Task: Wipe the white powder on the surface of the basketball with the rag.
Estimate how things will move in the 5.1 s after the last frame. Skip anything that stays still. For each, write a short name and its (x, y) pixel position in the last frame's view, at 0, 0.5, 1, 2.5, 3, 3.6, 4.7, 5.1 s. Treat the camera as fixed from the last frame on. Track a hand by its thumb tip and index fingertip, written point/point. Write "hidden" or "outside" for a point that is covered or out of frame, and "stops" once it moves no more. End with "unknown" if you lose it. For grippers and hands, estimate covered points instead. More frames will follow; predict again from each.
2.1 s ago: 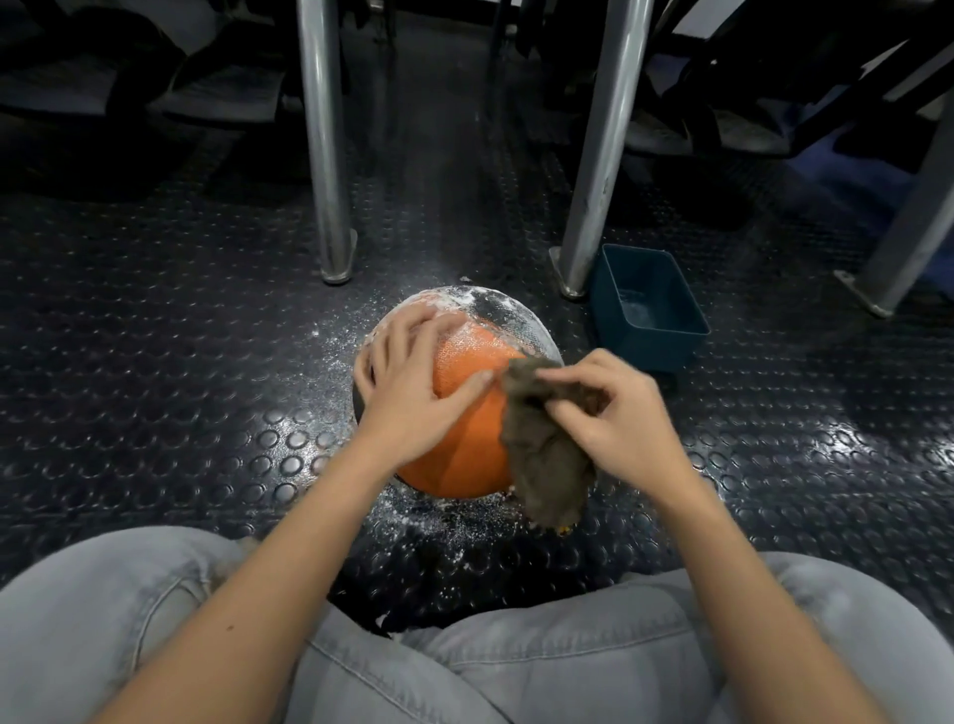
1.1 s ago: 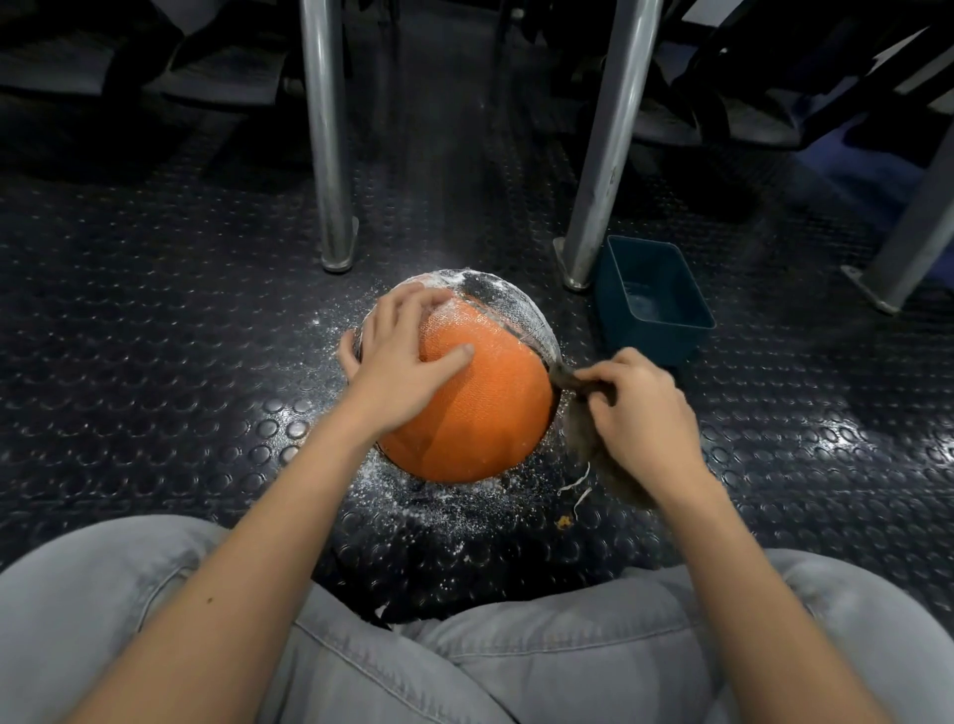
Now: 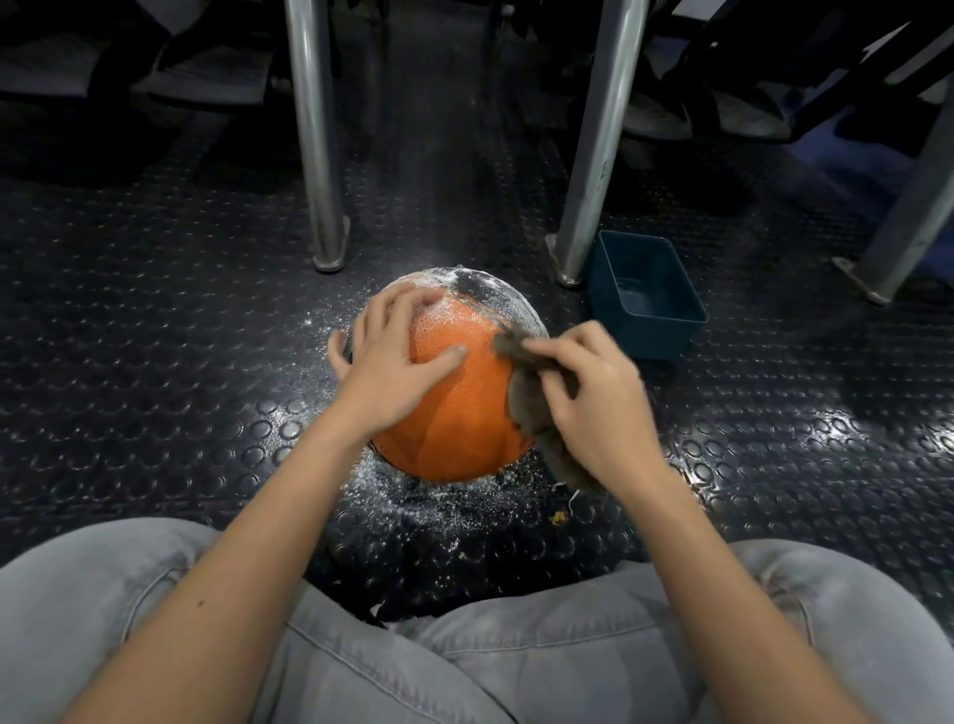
dark olive rag: (534, 403) (559, 448) (571, 468) (539, 432) (562, 386) (554, 388) (558, 403) (533, 395)
left hand: (468, 349)/(447, 292) (455, 337)/(435, 285) (442, 330)/(421, 283) (476, 391)/(443, 284) (489, 423)/(473, 303) (496, 413)/(468, 300) stops
right hand: (544, 361)/(524, 338) (550, 404)/(526, 390) (556, 430)/(529, 422) (522, 395)/(514, 366) (557, 351)/(548, 324) (564, 341)/(550, 322) (573, 352)/(559, 332) (543, 362)/(525, 345)

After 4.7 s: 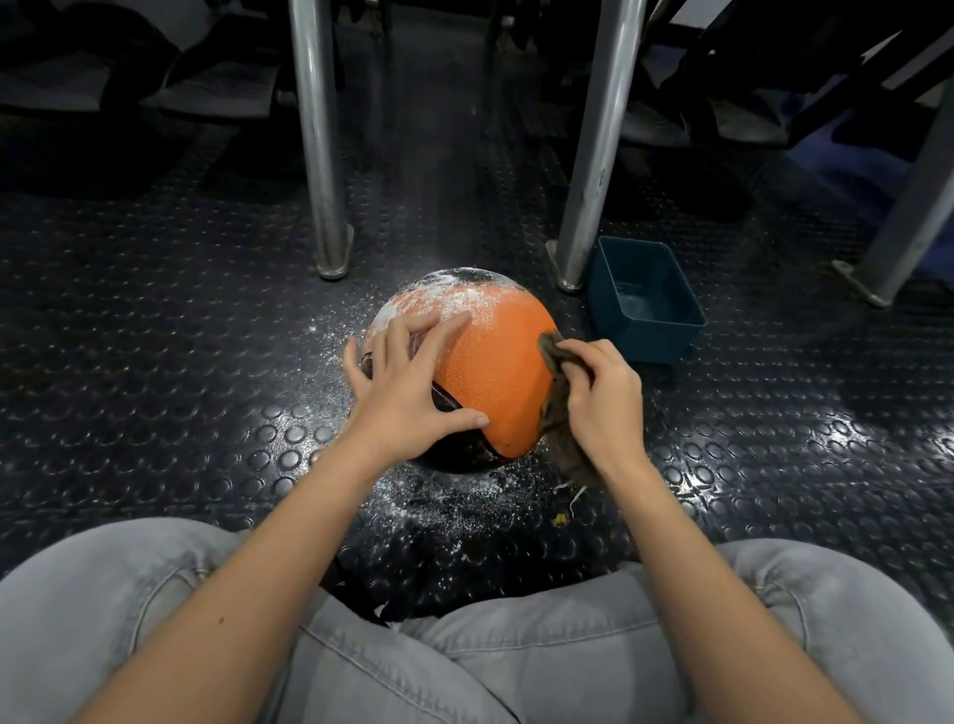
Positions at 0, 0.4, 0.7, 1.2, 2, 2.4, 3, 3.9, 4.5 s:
dark olive rag: (558, 406) (533, 398) (534, 365) (561, 410) (512, 362) (549, 382) (572, 415) (487, 394) (511, 365)
right hand: (572, 356)/(558, 336) (542, 365)/(524, 349) (542, 362)/(526, 345) (568, 362)/(551, 343) (524, 372)/(504, 355) (555, 337)/(536, 322) (572, 354)/(558, 334) (499, 413)/(482, 395) (525, 379)/(507, 363)

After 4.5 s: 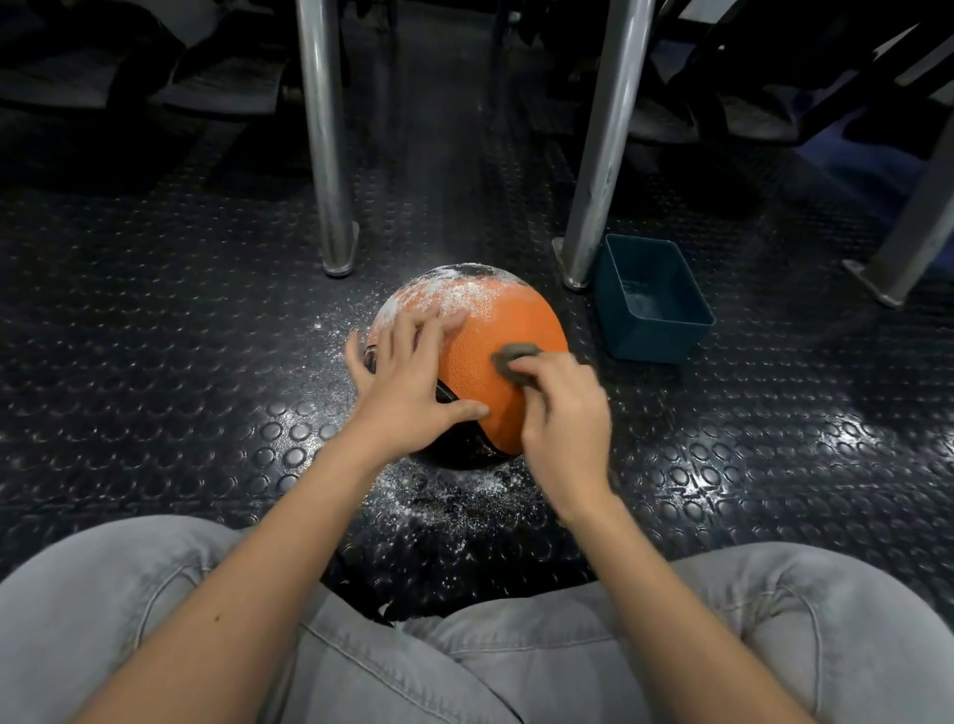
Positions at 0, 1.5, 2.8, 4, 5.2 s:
dark olive rag: (517, 364) (580, 375) (539, 353) (566, 427) (539, 349)
left hand: (494, 400)/(463, 302) (519, 430)/(467, 299) (484, 428)/(462, 294) (485, 421)/(476, 296) (506, 397)/(470, 286)
right hand: (531, 379)/(513, 363) (584, 345)/(560, 329) (546, 335)/(520, 317) (570, 358)/(548, 337) (548, 321)/(534, 302)

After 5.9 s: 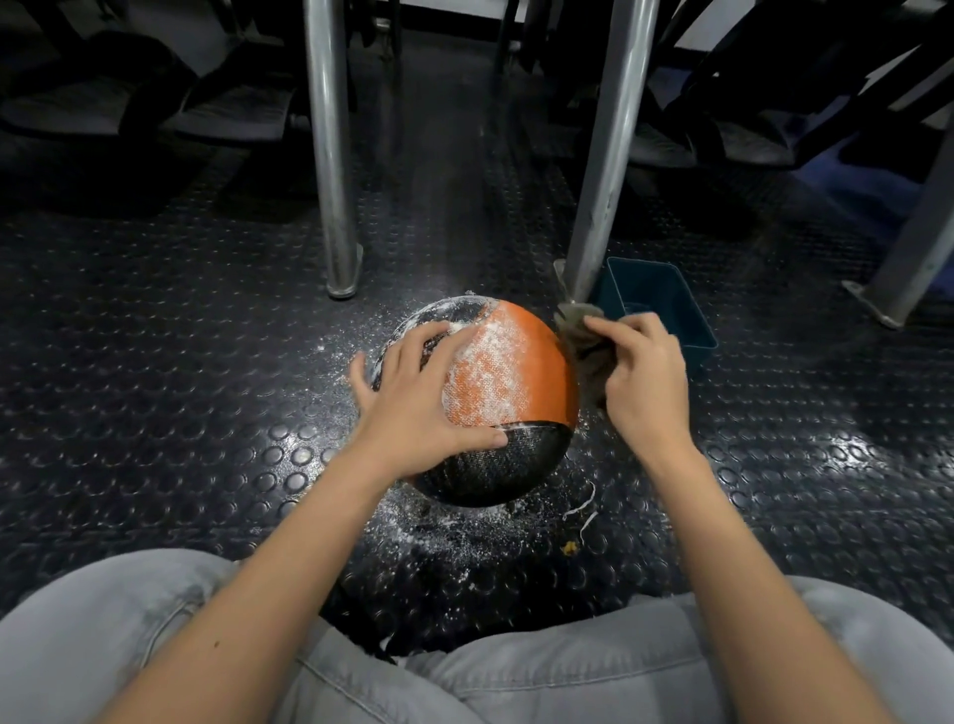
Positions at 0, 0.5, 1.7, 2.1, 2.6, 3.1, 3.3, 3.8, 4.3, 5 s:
orange and black basketball: (475, 400) (473, 399) (471, 400) (468, 401) (459, 399) (459, 401) (456, 416) (460, 420) (467, 428) (464, 432)
dark olive rag: (587, 351) (541, 372) (565, 392) (564, 413) (580, 342) (577, 437) (581, 421) (585, 368) (565, 348) (595, 354)
left hand: (513, 430)/(480, 318) (511, 432)/(477, 318) (509, 427)/(473, 316) (523, 415)/(465, 314) (460, 308)/(418, 229) (433, 313)/(446, 304) (443, 364)/(427, 345) (441, 370)/(439, 325) (491, 418)/(461, 323) (494, 423)/(452, 332)
right hand: (630, 346)/(592, 314) (578, 357)/(534, 326) (598, 374)/(558, 332) (597, 377)/(555, 340) (599, 304)/(553, 291) (606, 389)/(558, 368) (611, 385)/(559, 363) (606, 320)/(562, 301) (598, 326)/(547, 314) (631, 319)/(580, 310)

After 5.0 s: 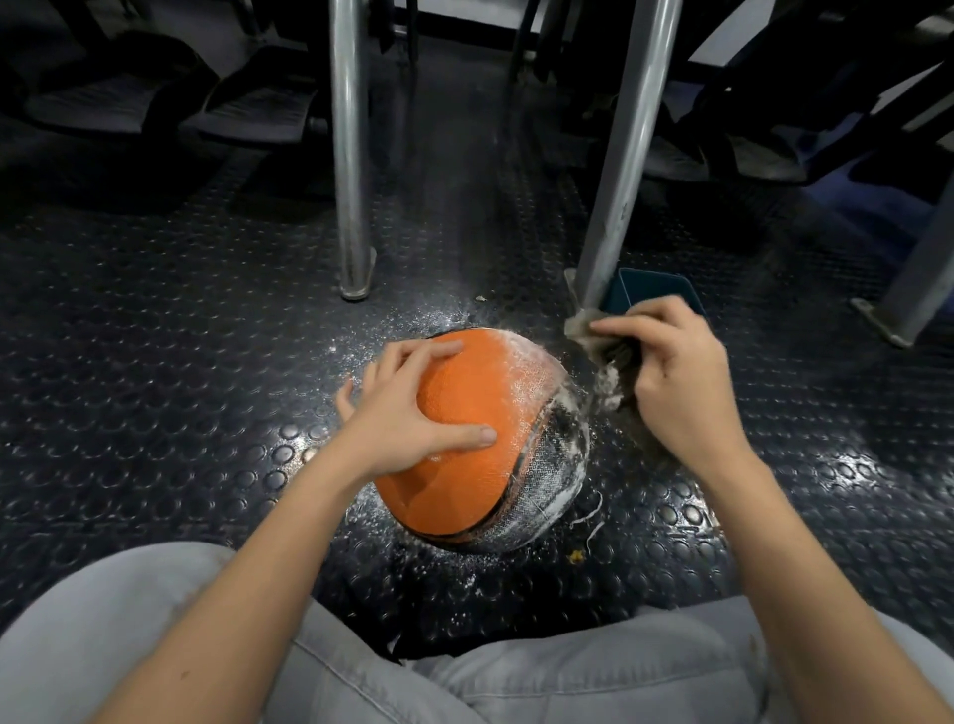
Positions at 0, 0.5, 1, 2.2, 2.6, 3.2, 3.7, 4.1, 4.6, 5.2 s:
orange and black basketball: (480, 439) (486, 432) (492, 432) (498, 441) (485, 431) (498, 429) (488, 424) (492, 430) (491, 433) (488, 448)
dark olive rag: (611, 366) (569, 418) (616, 382) (554, 362) (539, 390) (600, 435) (631, 396) (617, 378) (561, 385) (598, 360)
left hand: (511, 431)/(470, 339) (516, 412)/(470, 330) (510, 393)/(470, 338) (530, 428)/(490, 350) (503, 450)/(470, 334) (544, 430)/(478, 333) (513, 420)/(455, 327) (504, 443)/(471, 332) (528, 430)/(489, 335) (511, 441)/(492, 333)
right hand: (648, 332)/(598, 321) (595, 395)/(545, 380) (648, 352)/(614, 319) (590, 357)/(560, 331) (571, 386)/(542, 363) (622, 466)/(606, 430) (669, 402)/(649, 369) (669, 356)/(632, 322) (598, 366)/(548, 358) (647, 349)/(597, 325)

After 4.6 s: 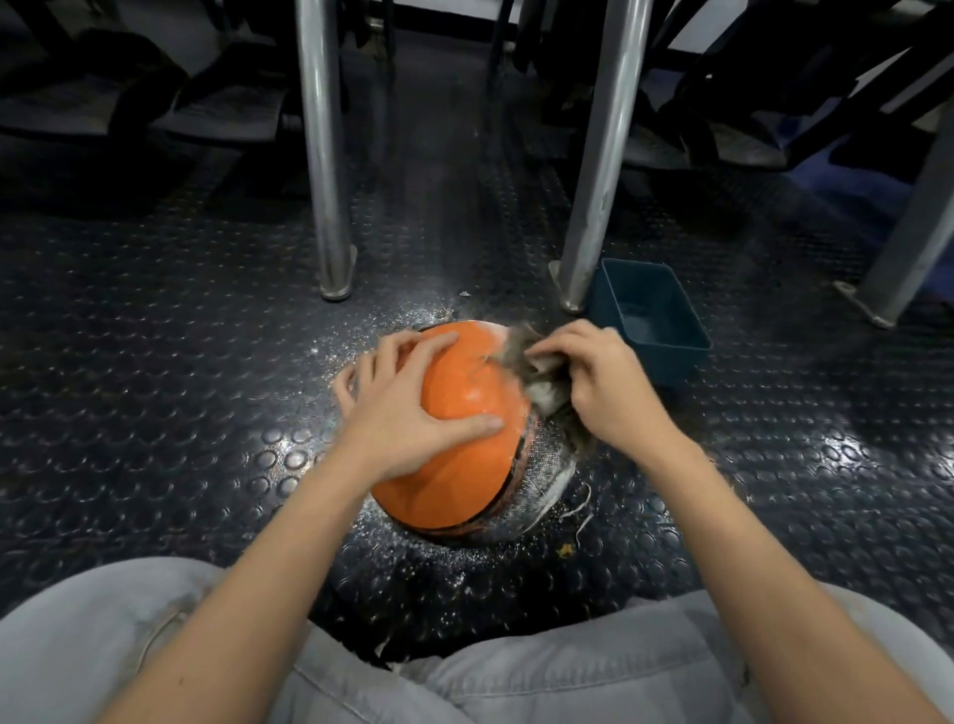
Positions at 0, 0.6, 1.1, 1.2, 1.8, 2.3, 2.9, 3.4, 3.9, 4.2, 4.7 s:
orange and black basketball: (471, 430) (467, 445) (469, 448) (468, 448) (468, 452) (467, 452) (466, 455) (465, 444) (456, 427) (476, 442) (458, 435)
dark olive rag: (543, 378) (578, 351) (556, 382) (578, 375) (565, 369) (576, 331) (566, 373) (584, 361) (558, 373) (563, 376) (554, 401)
left hand: (506, 425)/(467, 330) (489, 438)/(469, 328) (486, 442)/(473, 336) (484, 443)/(476, 336) (474, 457)/(494, 344) (461, 464)/(492, 352) (462, 462)/(487, 349) (476, 420)/(466, 330) (422, 338)/(396, 352) (515, 417)/(470, 323) (491, 406)/(433, 327)
right hand: (579, 358)/(529, 351) (627, 338)/(577, 316) (591, 360)/(540, 345) (618, 350)/(569, 333) (591, 350)/(547, 338) (610, 330)/(575, 295) (593, 364)/(548, 352) (628, 336)/(575, 316) (583, 321)/(566, 291) (590, 330)/(574, 299) (574, 394)/(559, 353)

